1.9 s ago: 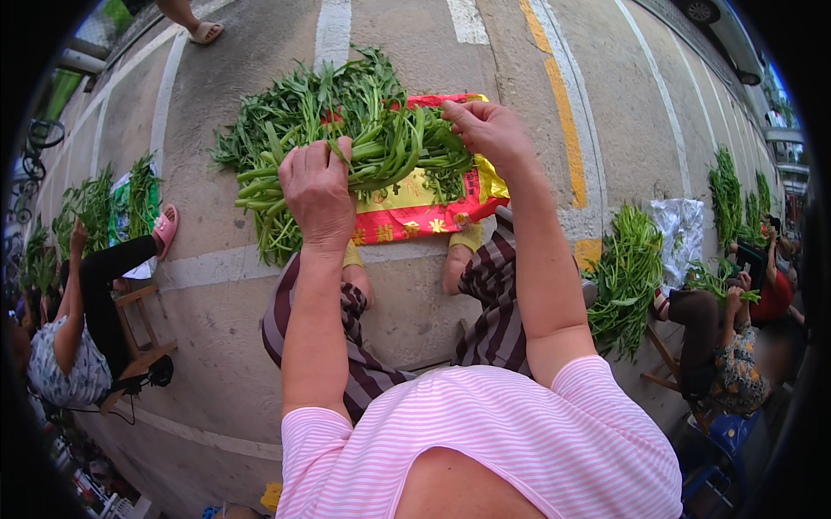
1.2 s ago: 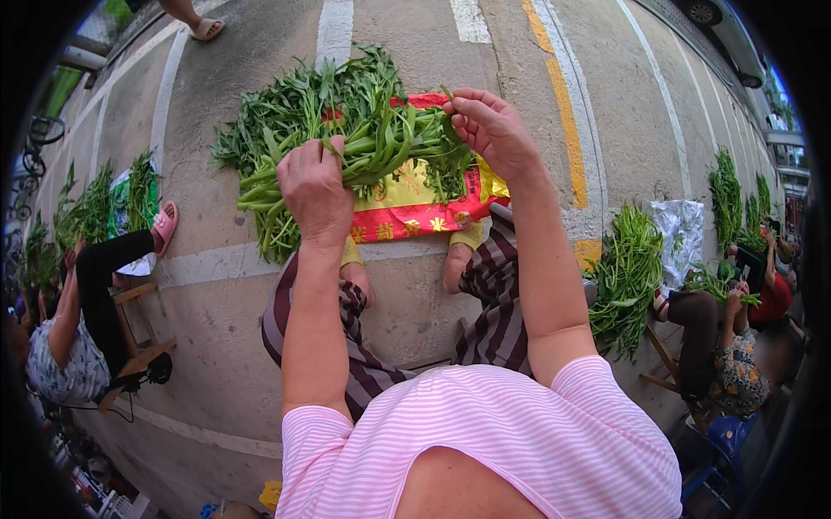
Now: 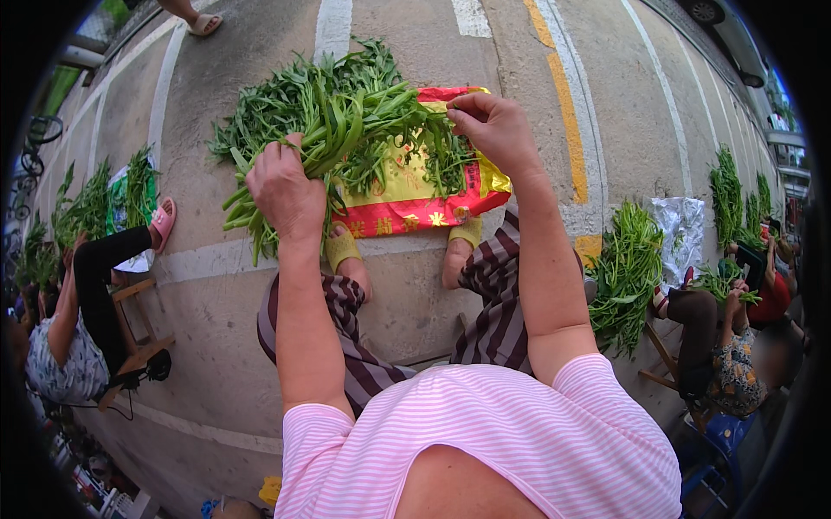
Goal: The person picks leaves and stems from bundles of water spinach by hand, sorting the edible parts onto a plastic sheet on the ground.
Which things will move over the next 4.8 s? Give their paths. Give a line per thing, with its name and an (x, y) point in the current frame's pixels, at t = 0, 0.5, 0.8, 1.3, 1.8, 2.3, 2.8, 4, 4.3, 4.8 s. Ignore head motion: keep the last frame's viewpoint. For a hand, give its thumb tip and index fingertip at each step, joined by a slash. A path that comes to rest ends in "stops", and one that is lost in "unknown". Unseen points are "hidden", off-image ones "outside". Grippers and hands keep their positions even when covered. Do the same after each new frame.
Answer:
bunch of water spinach: (338, 132) (328, 123) (338, 116) (365, 105) (343, 112) (376, 113) (379, 108) (370, 103) (355, 109) (335, 125)
left hand: (297, 169)/(300, 137) (291, 170)/(285, 140) (293, 168)/(288, 137) (299, 163)/(298, 132) (292, 161)/(288, 137) (301, 168)/(301, 140) (299, 165)/(289, 151) (383, 165)/(352, 151) (357, 161)/(345, 151) (280, 195)/(253, 155)
right hand: (452, 114)/(454, 110) (454, 117)/(457, 112) (459, 99)/(461, 92) (439, 106)/(443, 99) (452, 106)/(449, 110) (486, 95)/(474, 100) (475, 135)/(499, 113) (474, 206)/(475, 177) (444, 212)/(444, 184) (425, 228)/(423, 202)

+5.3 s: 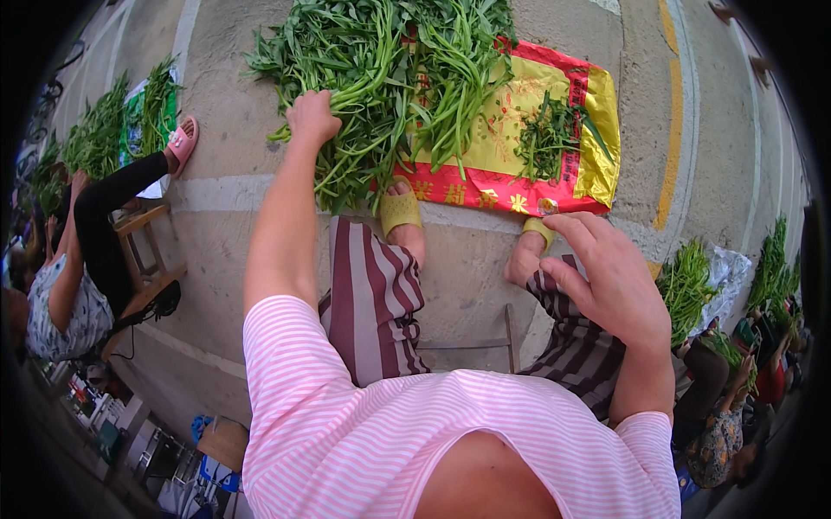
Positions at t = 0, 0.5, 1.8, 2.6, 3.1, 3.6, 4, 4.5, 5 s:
bunch of water spinach: (366, 70) (325, 71) (302, 61) (336, 104) (301, 97) (275, 108) (244, 113) (196, 130) (148, 169)
left hand: (329, 119)/(326, 95) (297, 128)/(289, 113) (284, 124)/(278, 115) (345, 170)/(322, 155) (293, 151)/(284, 143) (279, 159)/(275, 151) (256, 152)/(252, 147) (203, 163)/(213, 155) (169, 240)/(181, 209)
right hand: (552, 266)/(559, 224) (547, 260)/(553, 224) (540, 277)/(539, 252) (539, 265)/(541, 233) (531, 262)/(534, 231) (377, 136)/(399, 102) (388, 105)/(390, 105) (321, 131)/(334, 112) (310, 154)/(312, 164)

